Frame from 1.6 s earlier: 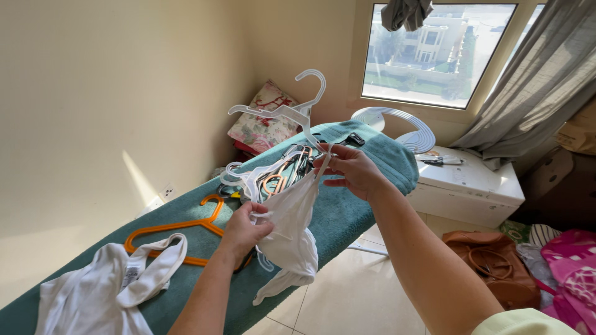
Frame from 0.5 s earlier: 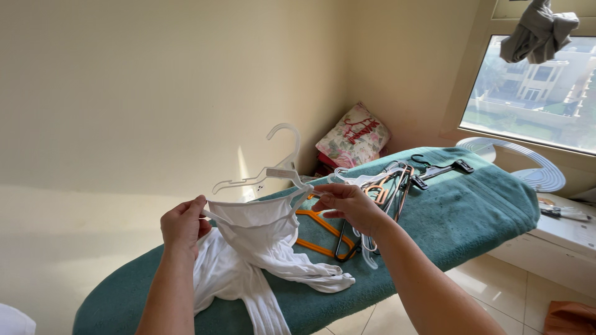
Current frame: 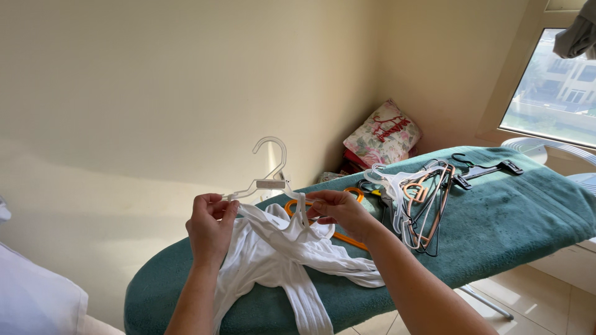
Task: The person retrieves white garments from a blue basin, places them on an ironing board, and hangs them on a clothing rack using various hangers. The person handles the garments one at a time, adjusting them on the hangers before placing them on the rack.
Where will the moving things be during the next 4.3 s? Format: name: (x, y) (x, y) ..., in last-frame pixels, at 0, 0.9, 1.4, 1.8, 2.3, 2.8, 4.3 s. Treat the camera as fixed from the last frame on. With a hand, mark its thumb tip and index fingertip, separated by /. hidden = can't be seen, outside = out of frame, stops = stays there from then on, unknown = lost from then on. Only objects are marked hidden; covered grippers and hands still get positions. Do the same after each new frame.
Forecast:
clear plastic hanger: (270, 184) (207, 170) (145, 125) (177, 159) (197, 180) (227, 182) (206, 171)
white camisole bodysuit: (293, 242) (247, 243) (193, 219) (196, 263) (212, 268) (227, 273) (228, 262)
cream dotted baby bib: (312, 231) (312, 231) (312, 231) (306, 231) (296, 231) (278, 230) (227, 213)
left hand: (235, 201)/(221, 200) (187, 193)/(185, 186) (117, 150)/(114, 142) (152, 178)/(152, 172) (178, 201)/(177, 201) (238, 214)/(233, 216) (203, 178)/(209, 198)
right hand: (315, 203)/(306, 198) (258, 199)/(257, 201) (229, 270)/(228, 257) (272, 261)/(263, 251) (287, 205)/(281, 214) (262, 202)/(269, 208) (278, 204)/(271, 211)

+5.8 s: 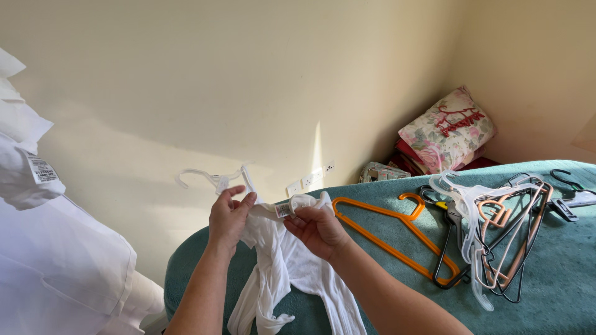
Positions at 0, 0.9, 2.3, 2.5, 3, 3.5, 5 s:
clear plastic hanger: (223, 181) (251, 182) (272, 183) (270, 183) (259, 182) (233, 172) (147, 152)
white camisole bodysuit: (268, 265) (273, 269) (271, 274) (270, 274) (270, 269) (272, 271) (203, 256)
cream dotted baby bib: (279, 210) (283, 202) (287, 206) (284, 206) (277, 204) (251, 219) (188, 209)
left hand: (254, 193)/(245, 190) (265, 194)/(266, 200) (276, 207)/(273, 201) (273, 207)/(271, 202) (271, 213)/(263, 199) (234, 199)/(241, 195) (183, 197)/(193, 187)
right hand: (300, 209)/(296, 208) (293, 214)/(293, 209) (287, 211)/(281, 208) (281, 210)/(277, 208) (271, 209)/(270, 206) (270, 193)/(282, 208) (185, 170)/(192, 170)

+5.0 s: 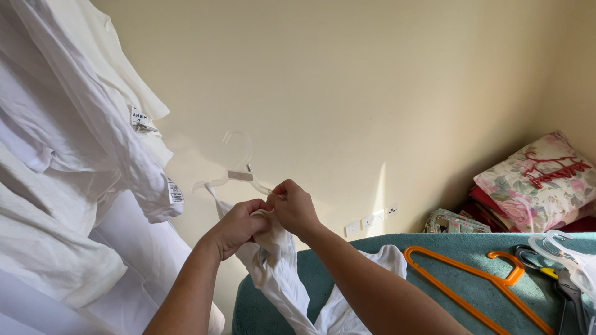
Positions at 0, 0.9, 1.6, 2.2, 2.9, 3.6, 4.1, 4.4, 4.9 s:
clear plastic hanger: (240, 176) (243, 176) (245, 174) (199, 66) outside outside outside outside outside
white camisole bodysuit: (281, 287) (275, 274) (284, 234) (264, 213) (208, 86) (126, 45) (168, 69) (150, 43) (138, 47)
cream dotted baby bib: (270, 234) (252, 238) (229, 197) (211, 134) outside outside outside outside outside
left hand: (269, 222)/(276, 213) (246, 198)/(245, 191) (213, 131)/(218, 130) (187, 84)/(194, 86) outside outside outside outside outside
right hand: (271, 196)/(276, 196) (274, 194)/(278, 196) (279, 176)/(279, 174) (274, 106)/(271, 108) outside outside outside outside outside

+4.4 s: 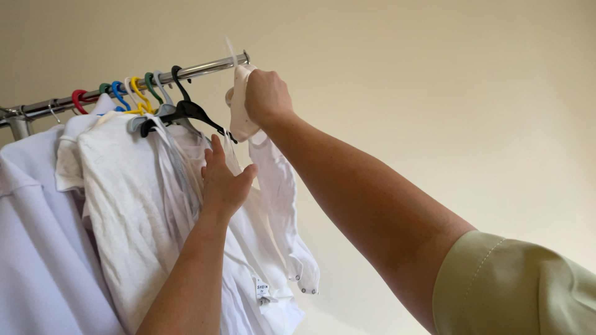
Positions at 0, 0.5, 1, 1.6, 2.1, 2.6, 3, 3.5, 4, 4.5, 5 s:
clear plastic hanger: (238, 71) (229, 81) hidden hidden hidden hidden hidden hidden hidden hidden hidden
white camisole bodysuit: (281, 205) (277, 210) (284, 258) (284, 258) (284, 258) hidden hidden hidden hidden hidden hidden
cream dotted baby bib: (240, 107) (232, 113) (224, 144) hidden hidden hidden hidden hidden hidden hidden hidden
left hand: (255, 167)/(210, 133) (263, 185)/(223, 151) (310, 268)/(287, 227) outside outside unknown
right hand: (253, 95)/(252, 89) (244, 108)/(250, 79) (274, 227)/(274, 198) outside outside outside unknown

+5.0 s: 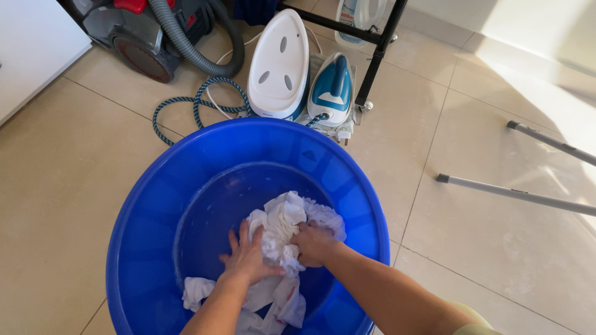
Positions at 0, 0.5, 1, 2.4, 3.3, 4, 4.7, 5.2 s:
bundle of small white garments: (282, 237) (275, 268) (271, 276) (294, 219) outside hidden outside outside
left hand: (283, 277)/(260, 228) (277, 329)/(258, 269) (264, 334)/(248, 280) (304, 247)/(270, 199) unknown
right hand: (302, 261)/(293, 250) (304, 290)/(294, 278) (303, 297)/(293, 285) (336, 237)/(323, 210) unknown

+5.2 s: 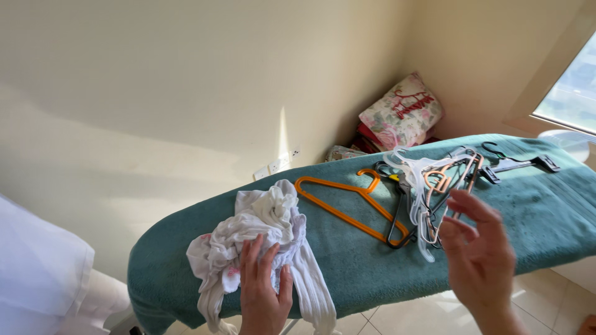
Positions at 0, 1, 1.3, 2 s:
orange plastic hanger: (357, 203) (364, 204) (378, 207) (386, 217)
left hand: (284, 268)/(275, 245) (382, 232)/(369, 230) (384, 234)/(373, 236) (334, 296)/(324, 273)
right hand: (443, 228)/(460, 195) outside (576, 277)/outside (386, 327)/(377, 270)

